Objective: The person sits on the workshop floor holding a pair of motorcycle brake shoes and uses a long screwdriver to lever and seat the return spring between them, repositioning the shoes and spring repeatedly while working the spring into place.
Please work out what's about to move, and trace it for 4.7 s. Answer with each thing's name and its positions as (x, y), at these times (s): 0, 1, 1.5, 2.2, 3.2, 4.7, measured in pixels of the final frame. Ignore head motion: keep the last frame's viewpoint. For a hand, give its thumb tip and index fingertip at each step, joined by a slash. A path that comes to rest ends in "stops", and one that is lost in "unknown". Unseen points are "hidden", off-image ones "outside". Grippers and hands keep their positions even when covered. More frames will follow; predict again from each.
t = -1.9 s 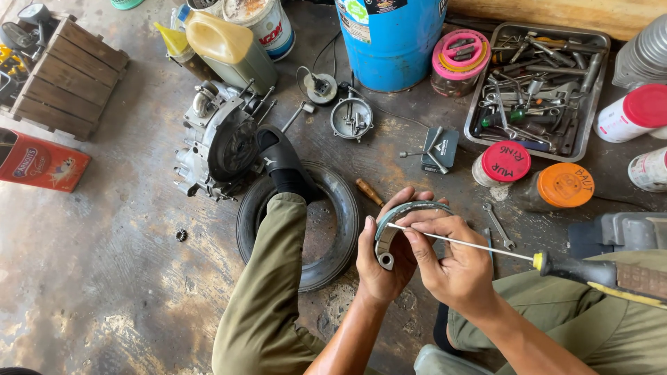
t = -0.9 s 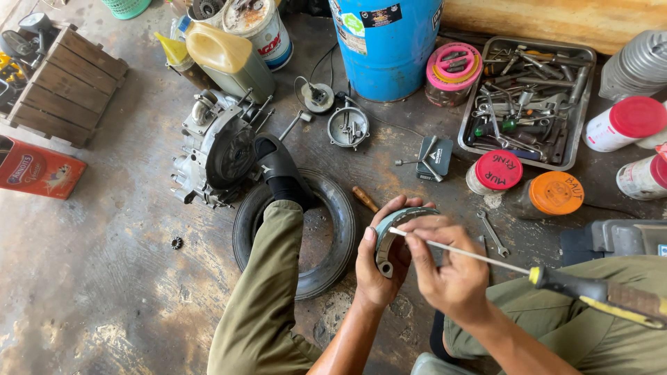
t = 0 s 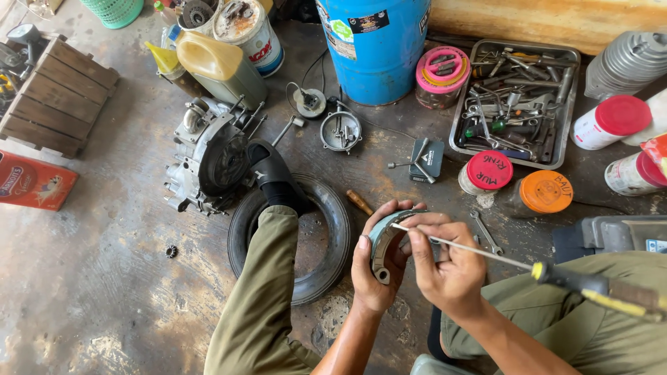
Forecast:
long screwdriver with black and yellow handle: (537, 271) (543, 244) (540, 244) (548, 232) (541, 236) (559, 216)
left hand: (367, 238)/(395, 202) (369, 237)/(397, 203) (369, 238)/(395, 203) (375, 238)/(390, 210) (385, 242)/(394, 201) (373, 221)/(392, 222)
right hand: (409, 239)/(425, 233) (416, 236)/(430, 225) (414, 236)/(427, 224) (420, 230)/(432, 218) (413, 226)/(428, 218) (436, 214)/(444, 211)

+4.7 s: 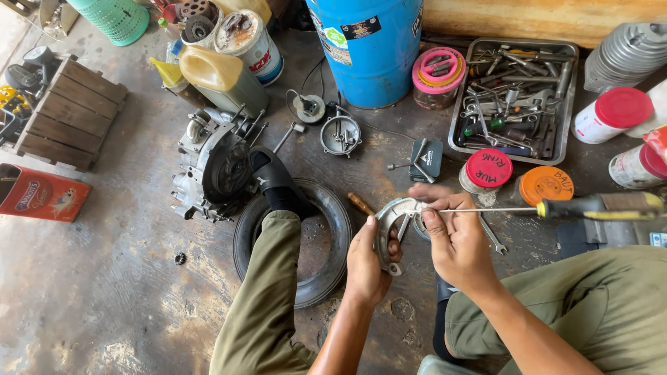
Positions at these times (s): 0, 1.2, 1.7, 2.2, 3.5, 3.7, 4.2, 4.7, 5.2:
curved metal brake shoe: (385, 223) (387, 232) (389, 235) stops
long screwdriver with black and yellow handle: (541, 209) (530, 225) (533, 233) (537, 224) (539, 207) (544, 210) (537, 214) stops
left hand: (368, 221)/(387, 222) (371, 222)/(397, 224) (373, 223)/(400, 228) (370, 225)/(398, 239) stops

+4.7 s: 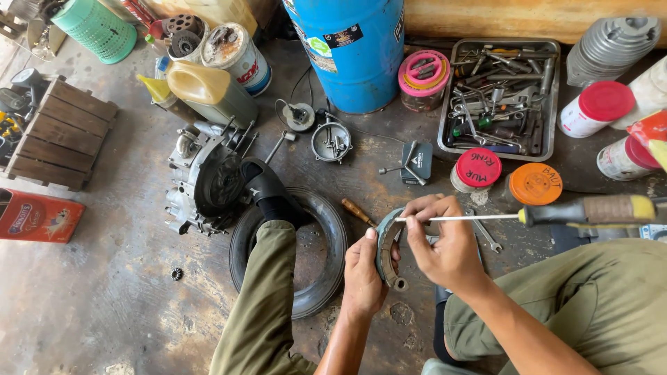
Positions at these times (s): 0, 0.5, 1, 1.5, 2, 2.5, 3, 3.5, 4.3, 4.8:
curved metal brake shoe: (384, 244) (383, 245) (384, 243) (385, 244) (385, 243) (384, 243) (384, 243) (385, 244) (388, 230) (386, 225)
long screwdriver with black and yellow handle: (522, 216) (526, 215) (527, 212) (532, 224) (530, 230) (523, 237) (518, 232) (522, 238) (562, 207) (530, 244)
left hand: (368, 232)/(393, 249) (368, 232)/(393, 247) (369, 233)/(394, 253) (369, 233)/(396, 251) (367, 233)/(394, 251) (367, 233)/(392, 249) (366, 232)/(391, 248) (369, 232)/(394, 252) (383, 232)/(386, 204) (363, 213)/(390, 222)
right hand: (407, 224)/(421, 217) (409, 225)/(424, 214) (413, 223)/(428, 213) (410, 224)/(429, 213) (408, 226)/(425, 218) (401, 231)/(419, 226) (397, 238)/(416, 232) (400, 240)/(414, 231) (450, 190)/(461, 182) (421, 206)/(432, 207)

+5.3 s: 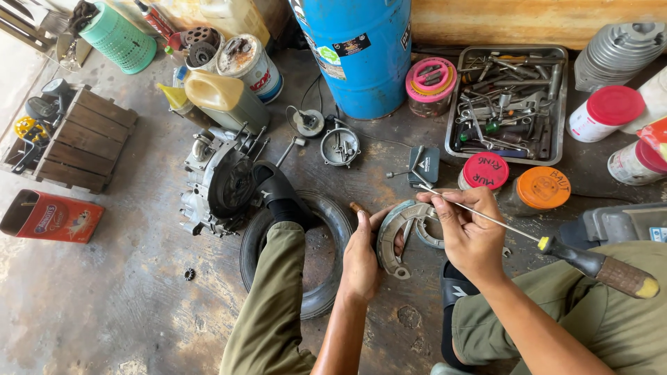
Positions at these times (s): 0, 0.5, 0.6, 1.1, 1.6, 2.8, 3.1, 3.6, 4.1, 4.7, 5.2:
long screwdriver with black and yellow handle: (543, 244) (546, 244) (548, 245) (553, 246) (517, 248) (511, 251) (511, 245) (508, 224) (497, 218) (486, 202) (560, 177)
left hand: (359, 213)/(394, 206) (388, 245)/(395, 200) (394, 251)/(395, 205) (379, 230)/(395, 203) (373, 223)/(394, 204) (378, 225)/(398, 204) (378, 225)/(397, 204) (383, 225)/(402, 206) (385, 222)/(402, 211) (386, 224)/(400, 217) (379, 222)/(396, 212)
right hand: (435, 199)/(444, 199) (440, 196)/(449, 196) (440, 195)/(450, 197) (446, 191)/(456, 190) (402, 239)/(411, 237) (395, 249)/(406, 250) (398, 248)/(407, 249) (402, 242)/(410, 240) (400, 242)/(410, 238) (402, 235)/(411, 231) (445, 209)/(456, 203)

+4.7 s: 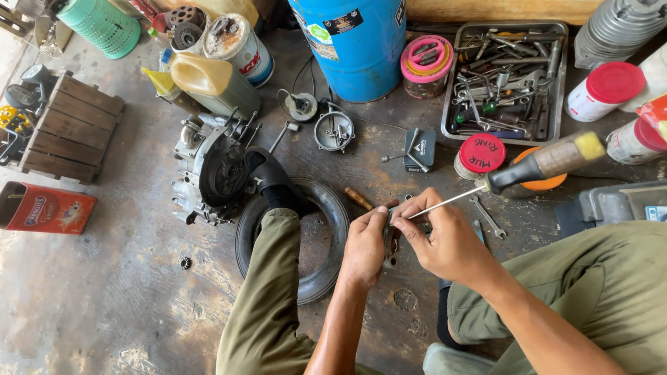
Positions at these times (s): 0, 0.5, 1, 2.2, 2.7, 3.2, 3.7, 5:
curved metal brake shoe: (391, 225) (386, 222) (389, 212) (386, 214) (399, 225) (404, 234) (410, 240) (404, 220)
long screwdriver with black and yellow handle: (487, 185) (565, 156) (601, 178) (562, 182) (559, 201) (562, 211) (549, 226) (550, 219)
left hand: (383, 210)/(398, 203) (375, 209)/(393, 198) (394, 234)/(392, 194) (367, 205)/(389, 195) (395, 213)/(410, 207) (403, 238)/(411, 205) (407, 220)/(415, 219) (381, 213)/(373, 185)
right hand: (399, 221)/(409, 216) (444, 194)/(456, 187) (464, 180)/(479, 172) (435, 196)/(446, 193) (428, 196)/(442, 195) (432, 192)/(447, 191) (426, 196)/(442, 198) (427, 203)/(439, 201)

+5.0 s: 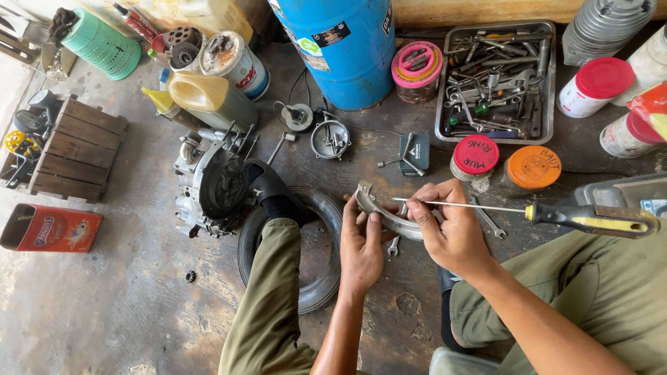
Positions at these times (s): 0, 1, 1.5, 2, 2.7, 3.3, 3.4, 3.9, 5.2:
curved metal brake shoe: (392, 221) (387, 203) (385, 203) (388, 202) (389, 204) (389, 202) (389, 203) (389, 204) (383, 206)
long screwdriver with black and yellow handle: (529, 213) (539, 252) (547, 220) (511, 226) (508, 212) (513, 208) (507, 207) (504, 213) (548, 186)
left hand: (370, 215)/(361, 188) (375, 223)/(358, 207) (368, 222)/(353, 206) (376, 223)/(359, 211) (377, 223)/(360, 204) (379, 225)/(361, 204) (378, 225)/(360, 206) (377, 226)/(361, 216) (364, 223)/(354, 205)
right hand: (412, 203)/(423, 200) (427, 195)/(443, 199) (430, 199)/(446, 201) (409, 208)/(421, 207) (408, 208)/(421, 208) (409, 212)/(425, 206) (408, 211)/(424, 203) (408, 206)/(419, 206) (427, 197)/(442, 197)

